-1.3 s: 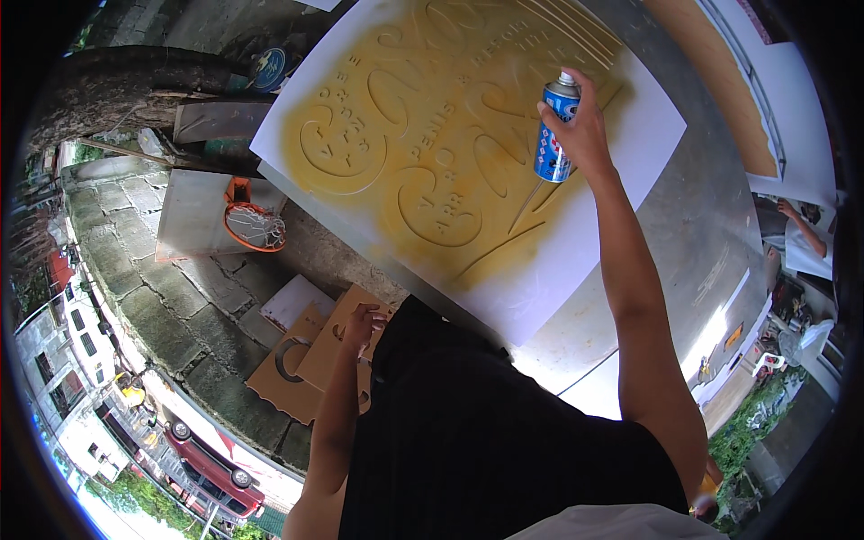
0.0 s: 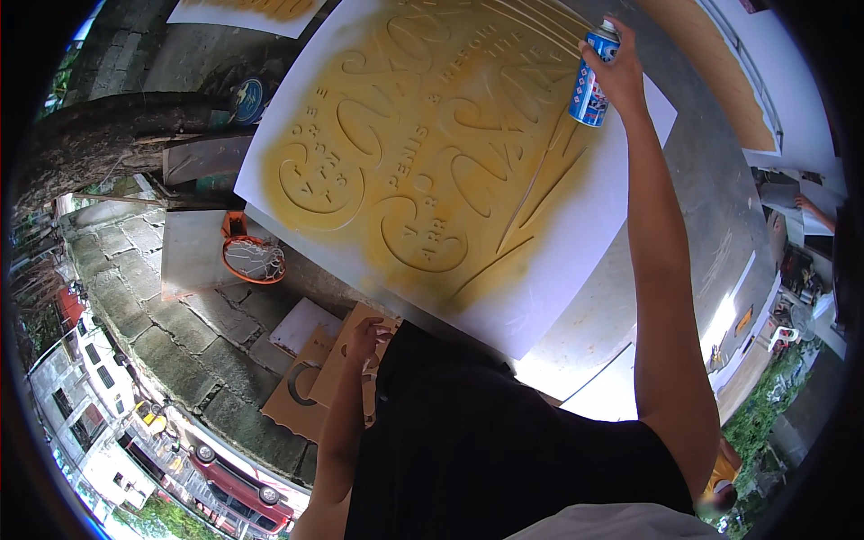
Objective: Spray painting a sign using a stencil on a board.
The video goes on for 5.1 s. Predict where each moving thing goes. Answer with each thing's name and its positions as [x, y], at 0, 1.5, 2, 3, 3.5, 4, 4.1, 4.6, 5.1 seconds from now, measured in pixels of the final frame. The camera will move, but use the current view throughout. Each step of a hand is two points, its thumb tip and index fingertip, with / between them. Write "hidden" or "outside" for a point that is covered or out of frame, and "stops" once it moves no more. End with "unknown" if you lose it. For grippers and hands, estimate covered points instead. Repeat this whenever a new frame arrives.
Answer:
blue spray paint can: [593, 77] [611, 143] [577, 216] [613, 158] [633, 119] [641, 119] [629, 114] [593, 134] [598, 109]
right hand: [578, 44]/[607, 20] [598, 114]/[622, 87] [564, 194]/[580, 153] [604, 132]/[629, 100] [626, 87]/[655, 73] [636, 86]/[665, 71] [622, 80]/[651, 64] [579, 102]/[603, 71] [587, 76]/[613, 55]

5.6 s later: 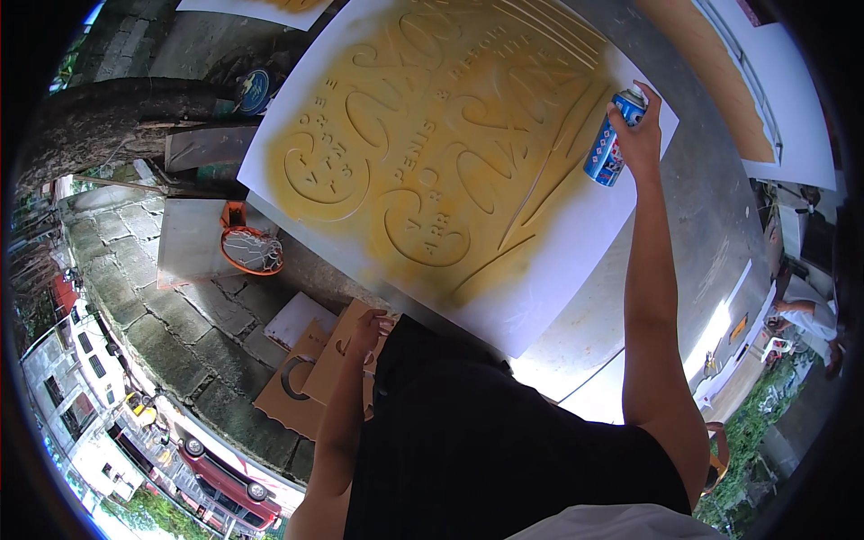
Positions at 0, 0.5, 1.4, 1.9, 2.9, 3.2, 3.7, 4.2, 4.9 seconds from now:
blue spray paint can: [614, 138] [552, 258] [261, 351] [202, 308] [240, 192] [232, 203] [241, 220] [260, 180] [277, 158]
left hand: [377, 321]/[386, 312] [383, 324]/[392, 315] [300, 357]/[246, 318] [190, 309]/[178, 284] [227, 197]/[254, 149] [296, 105]/[306, 102] [312, 99]/[322, 97] [295, 106]/[306, 109] [261, 62]/[279, 63]
right hand: [607, 106]/[634, 85] [539, 239]/[565, 192] [259, 378]/[253, 313] [242, 309]/[249, 261] [212, 191]/[262, 170] [215, 202]/[267, 196] [225, 218]/[274, 218] [242, 168]/[289, 190] [262, 148]/[307, 175]

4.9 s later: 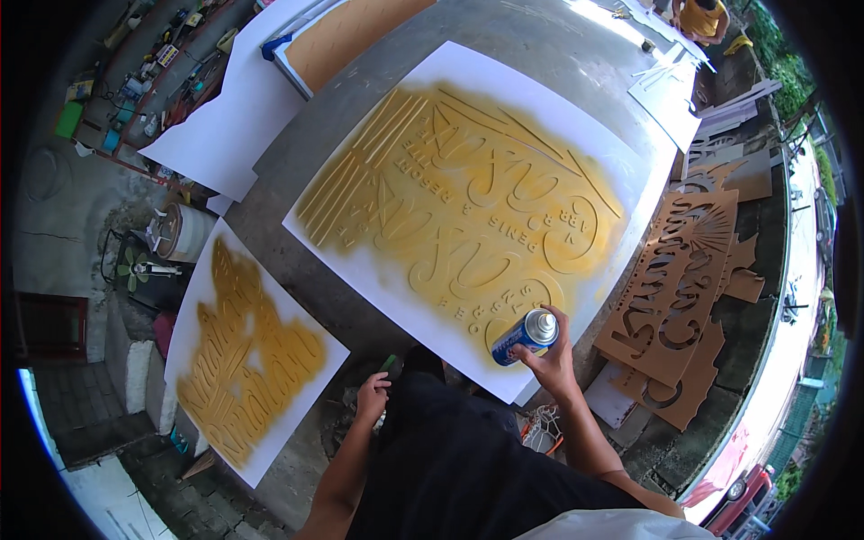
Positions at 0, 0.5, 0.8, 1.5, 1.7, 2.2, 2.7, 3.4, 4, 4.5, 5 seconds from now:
blue spray paint can: [525, 336] [466, 304] [418, 292] [344, 235] [327, 217] [296, 201] [281, 175] [199, 189] [184, 121] [196, 121] [189, 117]
left hand: [378, 390]/[384, 373] [280, 179]/[262, 151] [370, 276]/[392, 236] [330, 277]/[346, 243] [307, 254]/[332, 228] [267, 226]/[304, 204] [263, 200]/[286, 167] [246, 158]/[274, 140] [249, 143]/[271, 135] [239, 125]/[266, 125] [237, 121]/[265, 121]
right hand: [514, 351]/[544, 309] [451, 314]/[501, 280] [404, 298]/[466, 272] [323, 228]/[377, 190] [308, 209]/[356, 177] [288, 192]/[328, 175] [270, 165]/[316, 161] [156, 199]/[187, 216] [153, 131]/[192, 117] [163, 121]/[212, 109] [154, 115]/[208, 103]

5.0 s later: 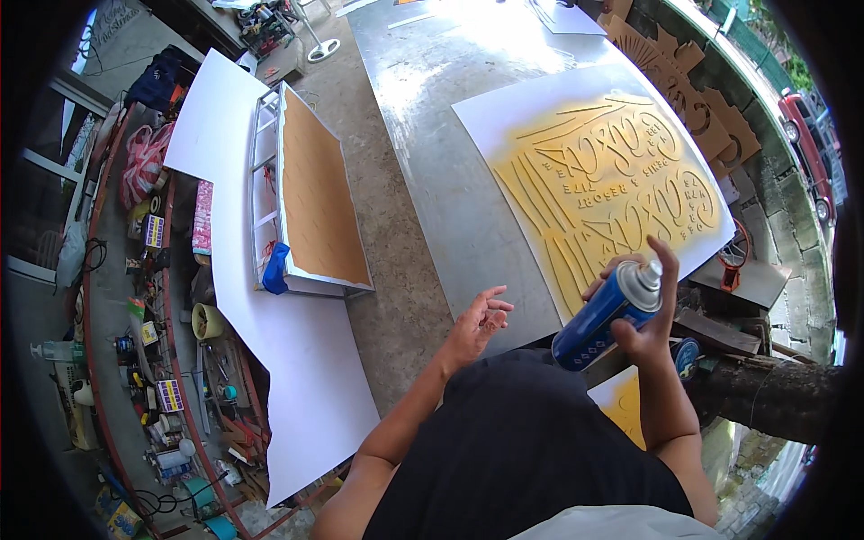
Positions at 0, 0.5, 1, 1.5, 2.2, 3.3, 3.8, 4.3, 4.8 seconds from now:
blue spray paint can: [607, 316] [628, 310] [688, 314] [735, 289] [638, 287] [579, 312] [608, 320] [615, 347] [641, 353]
left hand: [504, 313]/[504, 287] [504, 319]/[503, 291] [504, 314]/[506, 291] [492, 302]/[497, 281] [496, 304]/[503, 285] [523, 329]/[539, 288] [590, 358]/[592, 314] [589, 381]/[598, 334] [561, 366]/[564, 329]
right hand: [709, 301]/[706, 219] [713, 312]/[712, 226] [761, 345]/[761, 233] [751, 290]/[738, 212] [716, 286]/[716, 214] [569, 318]/[620, 256] [608, 312]/[646, 282] [620, 336]/[658, 317] [639, 341]/[672, 322]

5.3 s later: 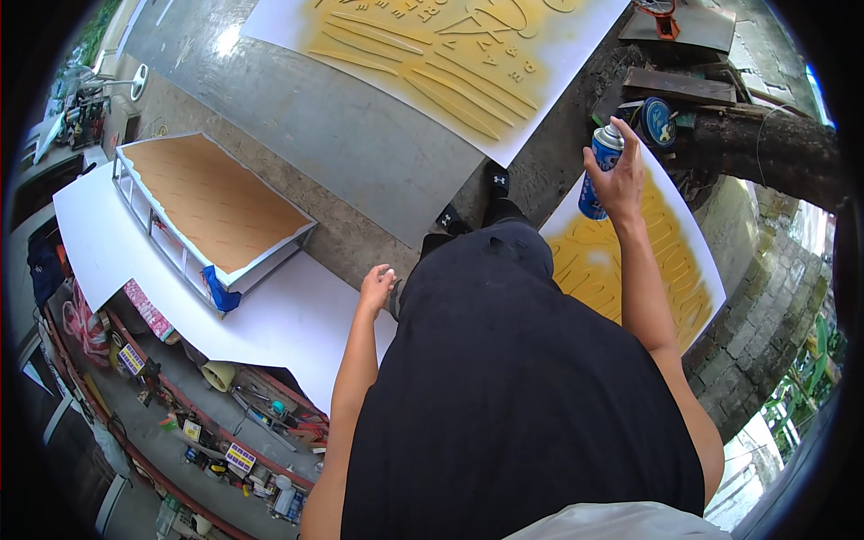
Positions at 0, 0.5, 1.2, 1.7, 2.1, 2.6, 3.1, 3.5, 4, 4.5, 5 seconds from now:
blue spray paint can: [601, 171] [588, 181] [532, 234] [556, 221] [594, 188] [596, 192] [556, 238] [564, 220] [611, 164] [585, 164] [527, 208]
right hand: [589, 150]/[616, 118] [576, 158]/[606, 129] [517, 222]/[534, 181] [540, 208]/[555, 169] [580, 170]/[601, 135] [583, 173]/[606, 137] [542, 225]/[559, 182] [548, 211]/[560, 170] [598, 143]/[625, 109] [570, 147]/[589, 110] [509, 201]/[517, 154]

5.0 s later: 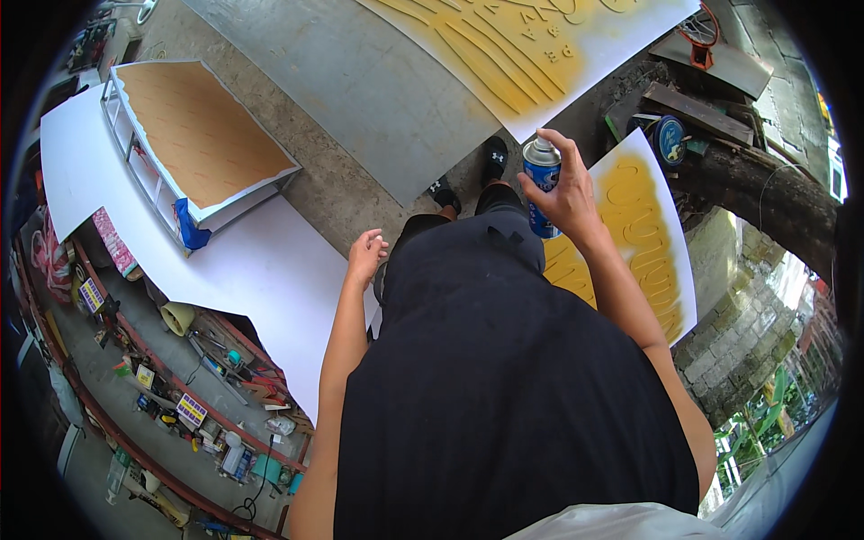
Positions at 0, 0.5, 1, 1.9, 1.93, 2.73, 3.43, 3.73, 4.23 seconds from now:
blue spray paint can: [543, 186] [578, 159] [638, 125] [630, 116] [630, 116] [619, 131] [609, 94] [587, 110] [605, 95]
left hand: [380, 236]/[381, 230] [380, 235]/[381, 229] [380, 229]/[382, 223] [386, 229]/[387, 223] [386, 229]/[387, 224] [383, 229]/[384, 223] [395, 228]/[396, 222] [407, 231]/[408, 225] [397, 222]/[398, 216]
right hand: [524, 176]/[544, 129] [561, 142]/[583, 101] [626, 100]/[653, 74] [618, 94]/[643, 64] [618, 93]/[644, 64] [605, 108]/[628, 78] [593, 70]/[612, 40] [570, 91]/[584, 52] [587, 75]/[605, 41]

